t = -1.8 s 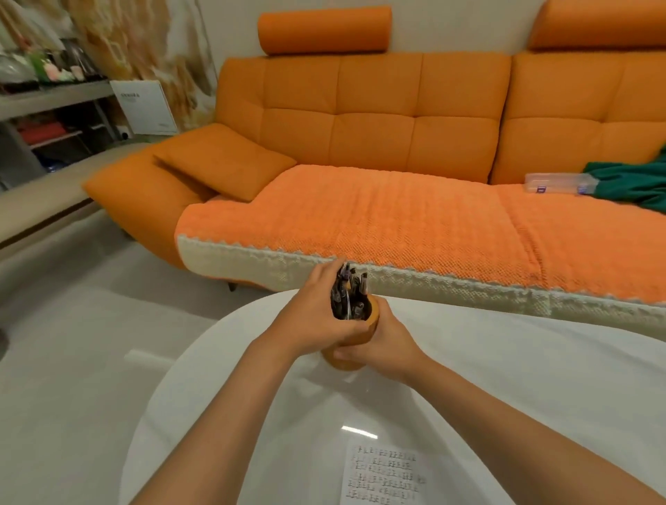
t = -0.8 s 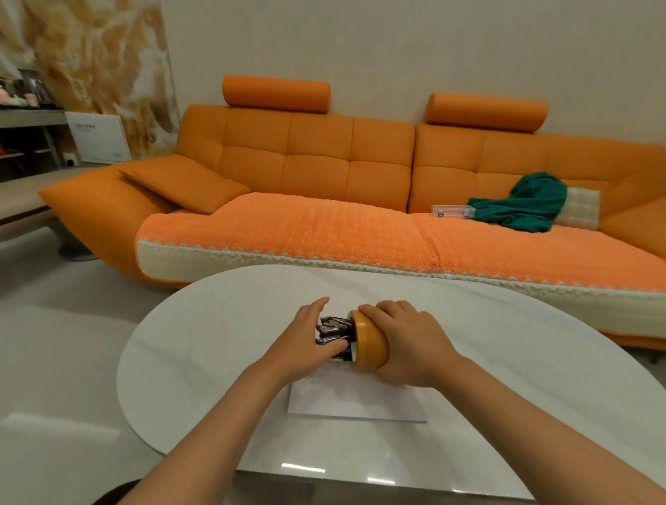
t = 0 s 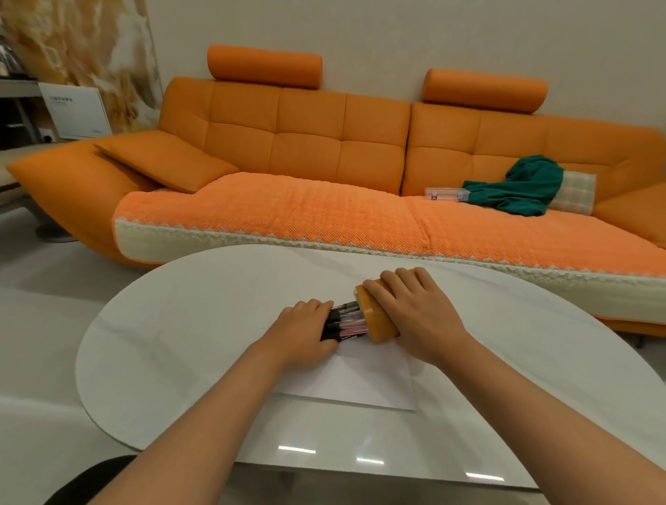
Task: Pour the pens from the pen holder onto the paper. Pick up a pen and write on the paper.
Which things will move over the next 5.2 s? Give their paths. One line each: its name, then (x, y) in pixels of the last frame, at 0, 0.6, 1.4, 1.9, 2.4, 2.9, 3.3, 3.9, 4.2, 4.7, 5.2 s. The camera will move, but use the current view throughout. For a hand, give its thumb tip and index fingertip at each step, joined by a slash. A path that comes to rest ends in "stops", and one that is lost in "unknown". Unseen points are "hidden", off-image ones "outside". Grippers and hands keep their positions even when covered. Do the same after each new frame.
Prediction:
wooden pen holder: (380, 312) (414, 313) (433, 287) (344, 261) (282, 256) (280, 255) (276, 250) stops
bunch of pens: (341, 323) (349, 327) (358, 331) (345, 340) (345, 340) (345, 340) (345, 340) (345, 340) (340, 342) (337, 332) (349, 322)
left hand: (339, 335)/(337, 299) (363, 340)/(357, 304) (387, 355)/(378, 303) (328, 258)/(318, 231) (269, 245)/(254, 226) (269, 254)/(251, 226) (282, 255)/(274, 242) (348, 350)/(339, 301) (346, 361)/(354, 310) (323, 345)/(331, 309) (327, 350)/(322, 304)
right hand: (393, 321)/(371, 282) (443, 324)/(411, 287) (438, 317)/(448, 255) (327, 278)/(353, 226) (269, 264)/(286, 231) (268, 260)/(285, 230) (318, 269)/(319, 250) (368, 381)/(343, 296) (361, 370)/(342, 299) (357, 342)/(349, 311) (373, 322)/(363, 315)

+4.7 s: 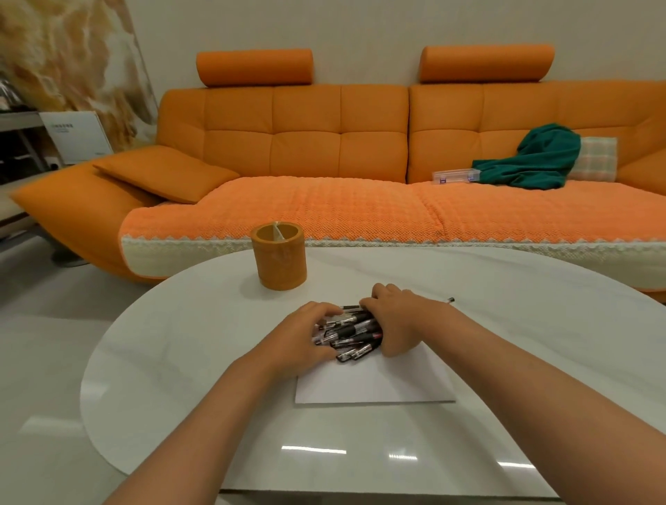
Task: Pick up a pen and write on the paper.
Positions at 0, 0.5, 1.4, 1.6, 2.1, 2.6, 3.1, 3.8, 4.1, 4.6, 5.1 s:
bunch of pens: (354, 333) (366, 322) (252, 329) (254, 332) (264, 337) (262, 334) (239, 339) stops
clear pen with black grip: hidden hidden hidden hidden (305, 338) (293, 334) (375, 335) (404, 329) (394, 324) (398, 324) (386, 315)
clear pen cap with black clip: hidden hidden hidden hidden hidden hidden (352, 339) (372, 332) (359, 329) (358, 325) (341, 335)
left hand: (340, 350)/(344, 310) (343, 355)/(334, 305) (248, 345)/(242, 315) (243, 347)/(238, 321) (277, 342)/(260, 302) (277, 356)/(257, 296) (338, 345)/(337, 313) (364, 328)/(368, 319) (357, 326)/(359, 324) (357, 327)/(358, 325) (337, 327)/(334, 327)
right hand: (376, 342)/(364, 310) (391, 320)/(379, 313) (255, 339)/(238, 323) (264, 347)/(247, 297) (317, 335)/(302, 326) (303, 322)/(293, 321) (370, 331)/(361, 324) (384, 329)/(372, 325) (366, 328)/(358, 326) (362, 321)/(362, 329) (381, 311)/(369, 303)

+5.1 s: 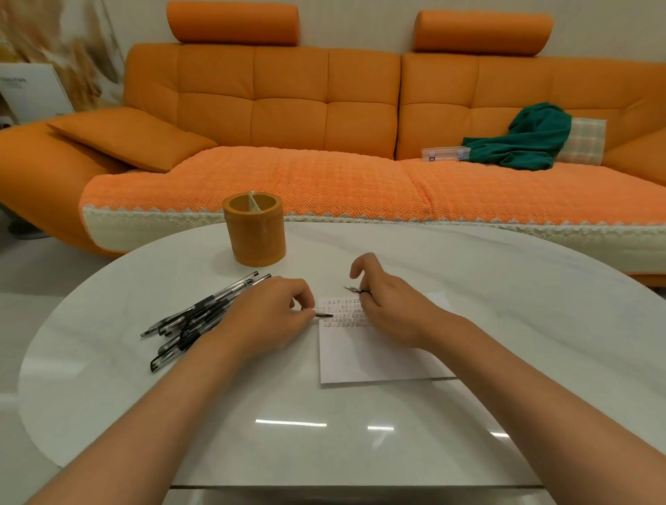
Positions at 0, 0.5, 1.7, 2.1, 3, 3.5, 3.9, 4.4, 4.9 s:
clear pen with black grip: (369, 294) (380, 290) (371, 311) (371, 312) (371, 314) (372, 311) (380, 296) (358, 294) (361, 299)
clear pen cap with black clip: (321, 314) (319, 310) (314, 314) (314, 314) (315, 313) (315, 313) (314, 312) (315, 306) (327, 301)
left hand: (316, 307)/(313, 306) (329, 315)/(328, 300) (325, 319)/(329, 304) (325, 319)/(328, 302) (325, 319)/(328, 302) (324, 320)/(327, 303) (322, 313)/(328, 296) (318, 305)/(318, 299) (321, 298)/(326, 298)
right hand: (364, 290)/(352, 281) (347, 287)/(336, 281) (327, 326)/(339, 328) (329, 328)/(341, 327) (328, 329)/(339, 331) (331, 328)/(340, 329) (344, 299)/(337, 292) (354, 296)/(345, 282) (354, 297)/(343, 297)

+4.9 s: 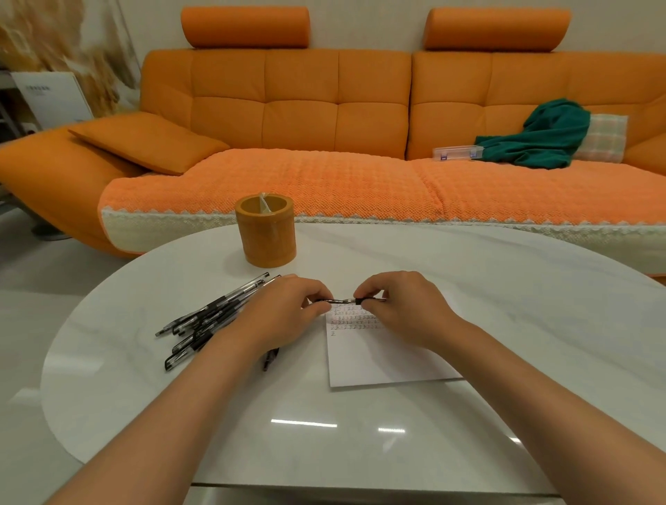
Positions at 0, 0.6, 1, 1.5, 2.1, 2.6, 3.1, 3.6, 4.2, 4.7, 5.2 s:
clear pen with black grip: (370, 301) (387, 300) (389, 300) (347, 281) (328, 260) (334, 261) stops
gray retractable pen: (272, 357) (272, 357) (272, 357) (272, 357) (272, 329) (305, 292) (351, 297) (400, 305) (381, 299) (379, 294) (372, 312)
clear pen cap with black clip: (337, 302) (329, 293) (324, 286) (318, 279) (309, 258) stops
left hand: (330, 300)/(335, 299) (355, 314)/(356, 323) (361, 317)/(358, 323) (301, 300)/(292, 280) (287, 316)/(279, 302) (295, 294)/(303, 292) (334, 294)/(341, 292) (339, 303)/(351, 299) (338, 305)/(344, 295) (340, 322)/(342, 307) (339, 322)/(340, 305)
right hand: (364, 298)/(352, 298) (335, 328)/(378, 328) (334, 324)/(374, 326) (357, 281)/(340, 271) (341, 254)/(328, 252) (335, 272)/(308, 251) (374, 295)/(357, 290) (352, 318)/(395, 321) (361, 303)/(363, 295) (358, 279)/(346, 305) (345, 329)/(351, 330)

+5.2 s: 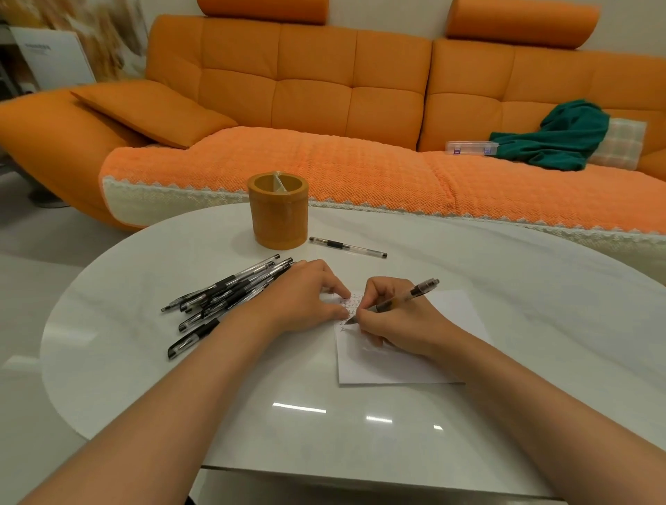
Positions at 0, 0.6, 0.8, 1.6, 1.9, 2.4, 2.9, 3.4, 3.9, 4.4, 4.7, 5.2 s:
gray retractable pen: (393, 302) (394, 307) (395, 309) (398, 307) (398, 309) (398, 310) (409, 299) (375, 286) (352, 299) (335, 255) (339, 253) (345, 254)
red pen with black grip: hidden hidden hidden hidden hidden hidden hidden hidden (294, 287) (291, 300) (295, 297) (322, 281)
left hand: (353, 310)/(354, 293) (354, 315)/(353, 292) (353, 316)/(354, 292) (354, 316)/(353, 292) (353, 315)/(353, 292) (352, 315)/(353, 292) (354, 315)/(355, 292) (316, 280)/(323, 271) (288, 297)/(291, 294) (285, 295)/(281, 294) (283, 293)/(282, 296) (313, 283)/(317, 287)
right hand: (361, 318)/(367, 319) (352, 319)/(367, 320) (352, 322)/(365, 321) (356, 322)/(372, 322) (355, 322)/(371, 322) (355, 324)/(368, 325) (361, 309)/(374, 312) (385, 276)/(362, 264) (327, 302)/(372, 310) (339, 250)/(333, 250) (337, 249)/(333, 247) (338, 285)/(301, 277)

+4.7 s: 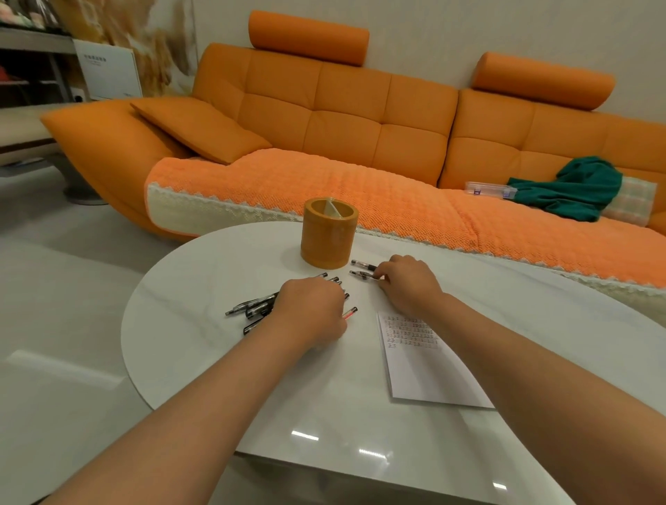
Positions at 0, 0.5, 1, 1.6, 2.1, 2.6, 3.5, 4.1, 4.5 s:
red pen with black grip: (347, 314) (378, 302) (414, 310) (442, 314) (455, 325) (459, 334) (455, 330) (448, 332) (445, 336)
clear pen cap with black clip: hidden hidden (373, 308) (417, 307) (411, 315) (399, 317) (388, 325) stops
left hand: (338, 309)/(334, 312) (370, 302)/(371, 306) (376, 305)/(380, 303) (418, 302)/(418, 303) (416, 314)/(413, 310) (391, 309)/(392, 309) (398, 335)/(393, 320) stops
right hand: (380, 274)/(374, 271) (393, 307)/(358, 296) (442, 310)/(432, 311) (424, 311)/(425, 318) (418, 312)/(413, 322) (421, 317)/(410, 297) (420, 337)/(415, 333) (407, 340)/(420, 343) (405, 344)/(418, 346)

